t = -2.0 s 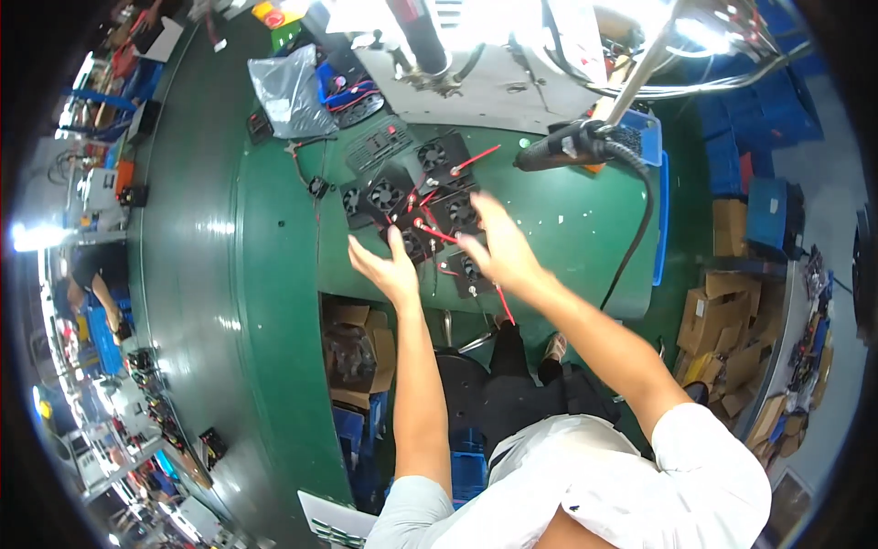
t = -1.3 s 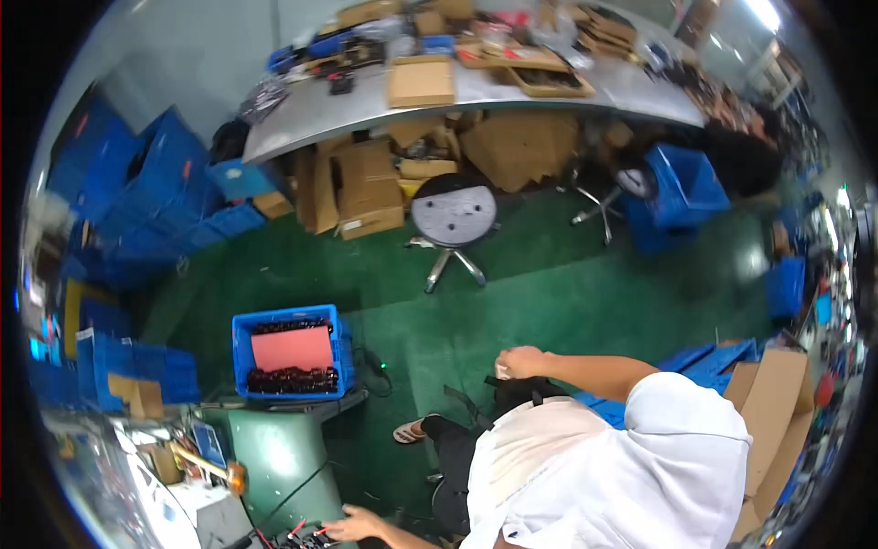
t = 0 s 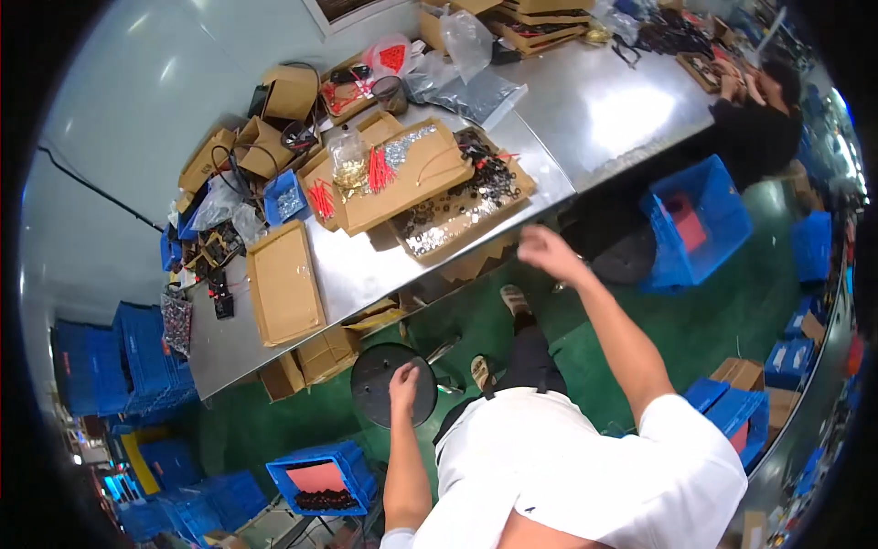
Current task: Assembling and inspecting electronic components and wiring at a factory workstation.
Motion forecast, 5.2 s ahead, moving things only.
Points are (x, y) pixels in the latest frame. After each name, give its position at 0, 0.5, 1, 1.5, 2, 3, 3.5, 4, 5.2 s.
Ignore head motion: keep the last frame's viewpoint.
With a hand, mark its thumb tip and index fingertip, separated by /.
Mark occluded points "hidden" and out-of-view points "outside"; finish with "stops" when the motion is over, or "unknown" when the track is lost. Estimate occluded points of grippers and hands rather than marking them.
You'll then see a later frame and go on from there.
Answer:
black fan panel with red terminal and wires: (473, 148) (467, 149) (482, 131) (441, 163) (409, 241) outside outside outside hidden
left hand: (416, 369)/(411, 364) (444, 318)/(436, 315) (460, 201)/(449, 198) (441, 170)/(417, 178) (383, 257)/(395, 233) outside outside outside (389, 473)/(382, 463)
right hand: (525, 256)/(529, 234) (490, 157)/(479, 137) (508, 136)/(501, 132) (476, 164)/(463, 152) (452, 244)/(432, 238) (464, 547)/outside outside (383, 510)/(386, 503) (549, 441)/(551, 448)

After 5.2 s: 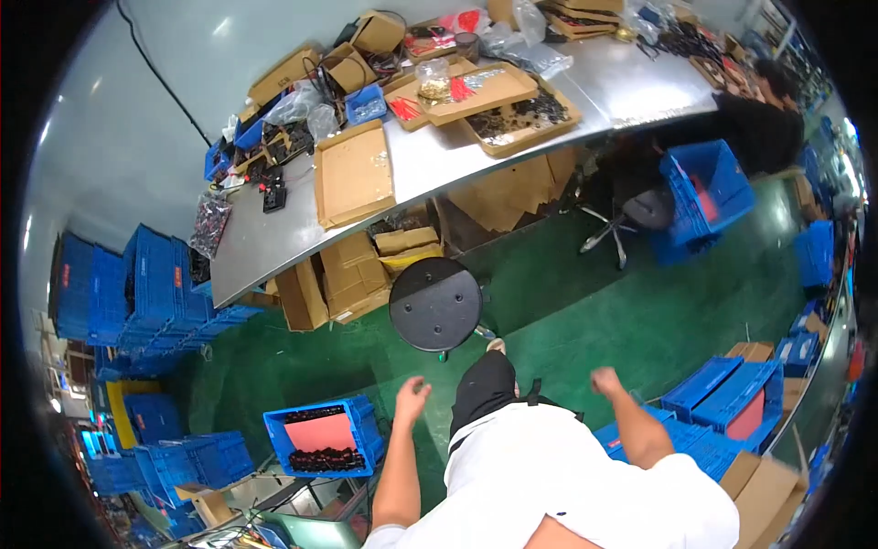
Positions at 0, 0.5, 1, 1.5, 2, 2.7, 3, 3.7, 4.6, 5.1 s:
left hand: (430, 387)/(421, 377) (310, 248)/(312, 266) (302, 249)/(317, 269) (302, 258)/(319, 277) (303, 254)/(320, 276) (305, 240)/(286, 258) (296, 200)/(267, 201) (295, 195)/(265, 190) (291, 184)/(278, 184) (265, 186)/(262, 187)
right hand: (591, 376)/(592, 384) (612, 301)/(612, 304) (468, 95)/(481, 94) (467, 104)/(478, 98) (468, 103)/(478, 96) (480, 93)/(491, 85) (465, 83)/(473, 76) (440, 91)/(442, 83) (450, 101)/(451, 94) (435, 104)/(436, 98)

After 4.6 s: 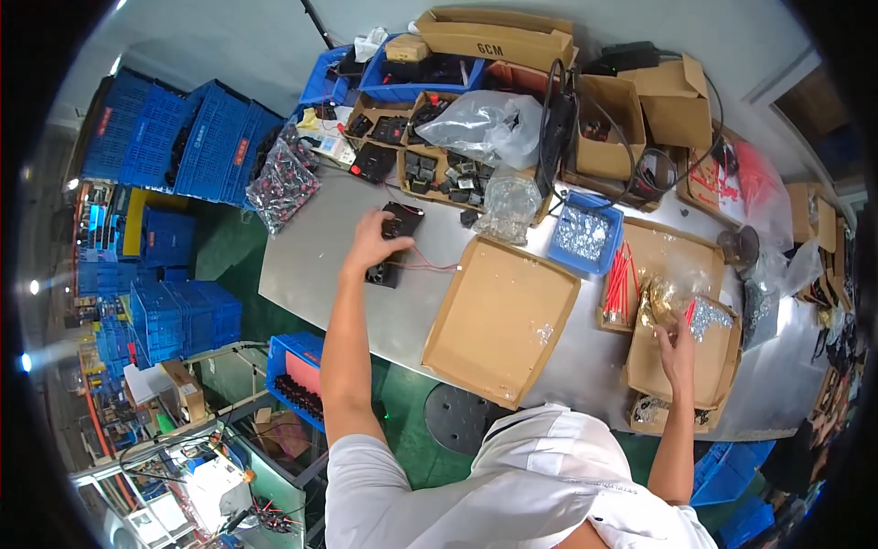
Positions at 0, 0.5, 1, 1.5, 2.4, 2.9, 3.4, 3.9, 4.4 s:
black panel with red knob: (373, 162) (369, 165) (334, 224) (334, 242) stops
black fan panel with red terminal and wires: (384, 272) (384, 272) (384, 272) (392, 251) (377, 271) stops
left hand: (404, 234)/(387, 211) (370, 176)/(365, 171) (326, 237)/(321, 235) (401, 256)/(389, 235) (459, 383)/(448, 369) (460, 390)/(449, 378) (482, 366)/(476, 351) (535, 363)/(530, 346) (574, 450)/(571, 441)
right hand: (661, 330)/(671, 311) (646, 324)/(656, 305) (619, 336)/(625, 320) (619, 368)/(625, 353) (689, 208)/(690, 204) (712, 176)/(715, 177) (713, 253)/(717, 247) (672, 391)/(669, 384) (672, 407)/(667, 398)

